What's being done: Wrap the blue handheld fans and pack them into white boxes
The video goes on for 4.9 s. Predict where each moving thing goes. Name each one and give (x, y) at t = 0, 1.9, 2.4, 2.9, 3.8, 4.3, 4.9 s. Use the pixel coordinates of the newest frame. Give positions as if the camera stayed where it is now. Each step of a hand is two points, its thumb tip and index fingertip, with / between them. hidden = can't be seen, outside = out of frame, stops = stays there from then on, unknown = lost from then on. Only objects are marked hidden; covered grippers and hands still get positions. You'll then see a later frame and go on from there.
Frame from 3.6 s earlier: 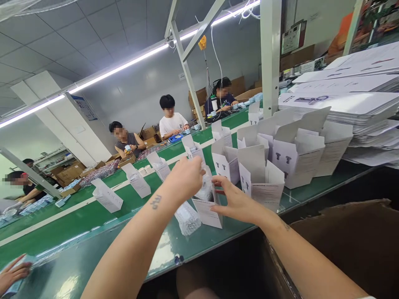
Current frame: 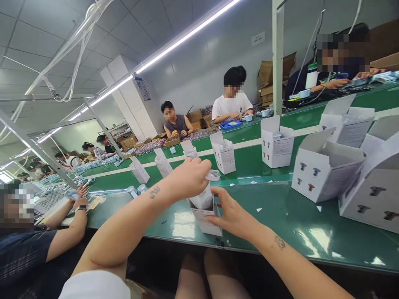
white product box: (208, 216) (129, 174) stops
blue handheld fan: (133, 192) (133, 192) (150, 192) (120, 257) outside outside outside
left hand: (203, 179)/(206, 178) (133, 178)/(127, 176) (106, 226)/(107, 227) outside outside outside outside
right hand: (210, 216)/(209, 193) (145, 192)/(149, 182) (155, 195)/(160, 187) (125, 260)/(131, 249) outside outside outside/(130, 293)

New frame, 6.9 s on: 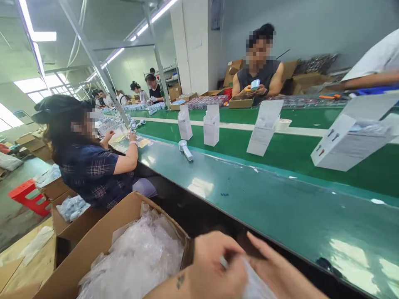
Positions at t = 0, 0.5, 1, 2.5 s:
blue handheld fan: (252, 281) (388, 204) hidden hidden
blue handheld fan: (186, 150) (185, 148) (222, 206) (202, 271)
clear bubble wrap bag: (252, 281) (388, 204) hidden hidden
left hand: (234, 255)/(236, 258) (201, 153)/(199, 152) (226, 236)/(228, 231) (169, 267)/(177, 265)

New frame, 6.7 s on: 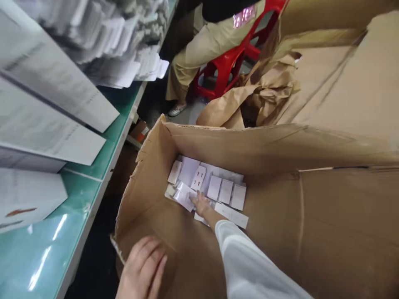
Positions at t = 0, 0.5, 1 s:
left hand: (157, 260)/(163, 253) (164, 248)/(167, 246) (164, 246)/(168, 239)

